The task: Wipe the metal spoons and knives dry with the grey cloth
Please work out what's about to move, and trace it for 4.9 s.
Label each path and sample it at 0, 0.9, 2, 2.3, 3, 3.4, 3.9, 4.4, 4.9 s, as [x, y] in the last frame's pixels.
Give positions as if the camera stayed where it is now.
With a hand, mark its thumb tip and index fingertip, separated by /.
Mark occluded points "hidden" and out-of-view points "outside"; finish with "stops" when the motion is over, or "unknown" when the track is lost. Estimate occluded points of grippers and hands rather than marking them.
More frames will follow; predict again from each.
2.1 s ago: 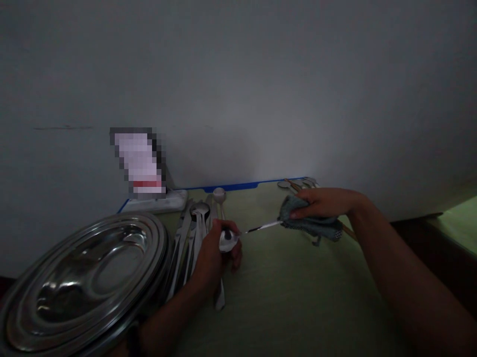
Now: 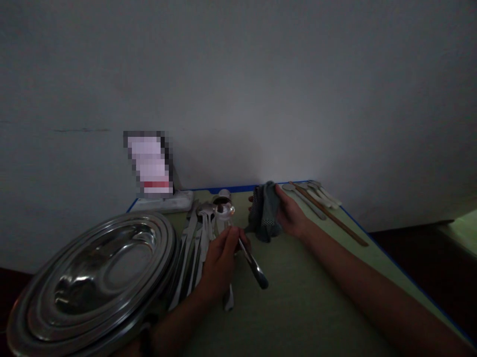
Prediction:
round metal spoon: [242, 244] [251, 238] [247, 229] [246, 229] [255, 237] [251, 237] [252, 240] stops
left hand: [238, 227]/[246, 243] [255, 238]/[258, 256] [251, 235]/[257, 244] [251, 234]/[256, 244] [260, 245]/[260, 272] [257, 241]/[253, 273] [258, 245]/[253, 275] stops
right hand: [273, 185]/[251, 198] [259, 216]/[250, 207] [262, 198]/[257, 200] [262, 200]/[260, 201] [260, 201]/[258, 198] [257, 207]/[253, 202] [259, 200]/[256, 204] [260, 203]/[258, 200] [270, 189]/[258, 200]

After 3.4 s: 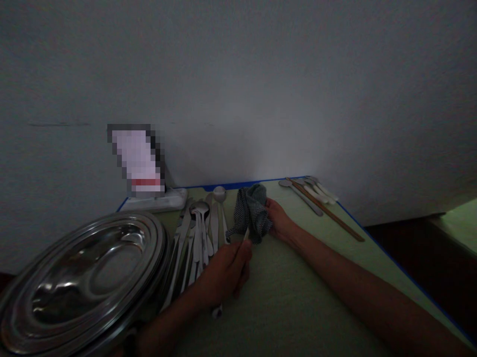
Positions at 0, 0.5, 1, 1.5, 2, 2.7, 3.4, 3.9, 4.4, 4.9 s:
grey cloth: [251, 210] [252, 211] [255, 208] [257, 211] [252, 211] [254, 208] [253, 211] [254, 209] [262, 211] [254, 211]
right hand: [251, 205]/[248, 200] [254, 198]/[251, 202] [255, 201]/[253, 198] [266, 186]/[253, 198] [253, 202]/[252, 199] [252, 201]/[253, 197] [251, 204]/[248, 196] [257, 192]/[251, 195] [267, 192]/[266, 201] [253, 204]/[252, 199]

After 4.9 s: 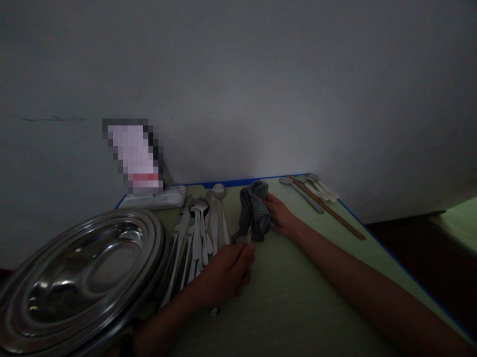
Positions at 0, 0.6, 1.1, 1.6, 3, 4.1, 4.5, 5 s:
round metal spoon: [248, 236] [249, 238] [249, 236] [243, 227] [247, 231] stops
left hand: [255, 245]/[247, 277] [255, 245]/[249, 276] [256, 246]/[249, 276] [243, 230]/[239, 258] [252, 238]/[246, 269] [254, 243]/[249, 273] stops
right hand: [253, 202]/[252, 197] [258, 191]/[252, 200] [252, 203]/[253, 197] [259, 192]/[257, 193] [263, 186]/[252, 191] [258, 192]/[256, 196] stops

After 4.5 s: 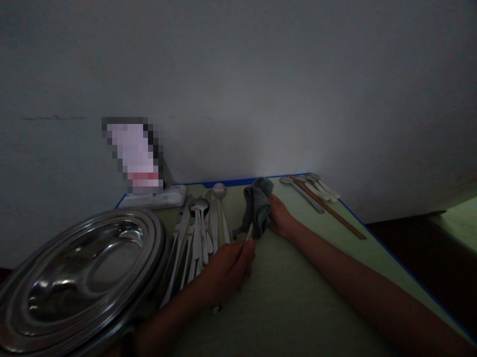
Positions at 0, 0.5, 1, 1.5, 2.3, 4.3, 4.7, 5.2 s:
grey cloth: [257, 205] [257, 205] [256, 208] [263, 207] [235, 234] [235, 234] [230, 235] [251, 209]
round metal spoon: [249, 233] [249, 233] [246, 231] [242, 218] [219, 177] hidden [301, 192] [301, 192]
metal table knife: [215, 234] [215, 234] [215, 234] [215, 234] [215, 234] [215, 234] [215, 234] [227, 286]
left hand: [255, 242]/[249, 272] [255, 243]/[249, 272] [251, 236]/[254, 253] [250, 225]/[250, 241] [204, 195]/[204, 211] [234, 205]/[247, 201] [207, 207]/[216, 206] [223, 216]/[223, 216]
right hand: [257, 192]/[255, 194] [256, 193]/[254, 194] [256, 193]/[250, 198] [268, 188]/[256, 197] [248, 183]/[231, 189] [280, 187]/[275, 182] [244, 229]/[235, 207] [261, 205]/[251, 195]

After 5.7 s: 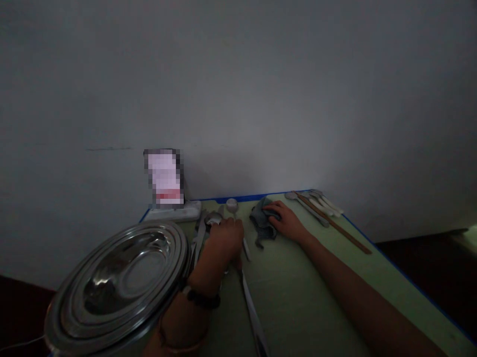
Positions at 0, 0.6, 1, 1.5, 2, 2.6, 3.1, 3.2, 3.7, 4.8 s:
metal spoon: [234, 213] [234, 213] [234, 213] [234, 213] [234, 213] [242, 223] [242, 222] [241, 221] [242, 219] [246, 214]
metal table knife: [245, 288] [244, 284] [238, 275] [238, 273] [242, 265] stops
left hand: [234, 265]/[239, 231] [241, 272]/[238, 232] [235, 251]/[238, 221] [238, 245]/[238, 223] [237, 233]/[240, 219] [247, 228]/[247, 229] [248, 231]/[246, 224] [247, 229]/[245, 224] [251, 229]/[243, 227] [246, 228]/[244, 231]

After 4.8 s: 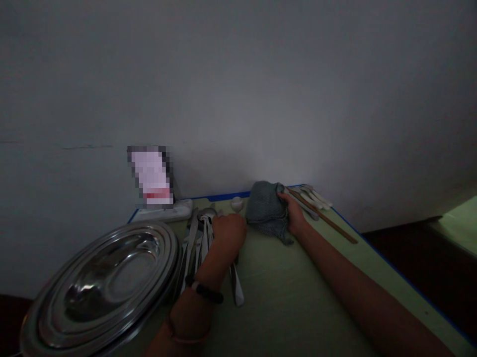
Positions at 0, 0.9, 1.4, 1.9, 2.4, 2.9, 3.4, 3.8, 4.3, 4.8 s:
grey cloth: hidden [262, 206] [269, 205] [275, 197] [280, 186] [275, 176] [265, 157] [268, 164] [250, 210] [287, 171]
metal spoon: [237, 211] [238, 241] [238, 241] [239, 212] [247, 209] [227, 185] [215, 161] [226, 170] [217, 204] [240, 181]
left hand: [238, 225]/[237, 228] [246, 204]/[249, 203] [242, 204]/[242, 204] [240, 225]/[239, 225] [241, 219]/[241, 221] [222, 187]/[226, 202] [216, 180]/[216, 195] [220, 185]/[219, 205] [215, 212]/[209, 228] [216, 199]/[218, 219]

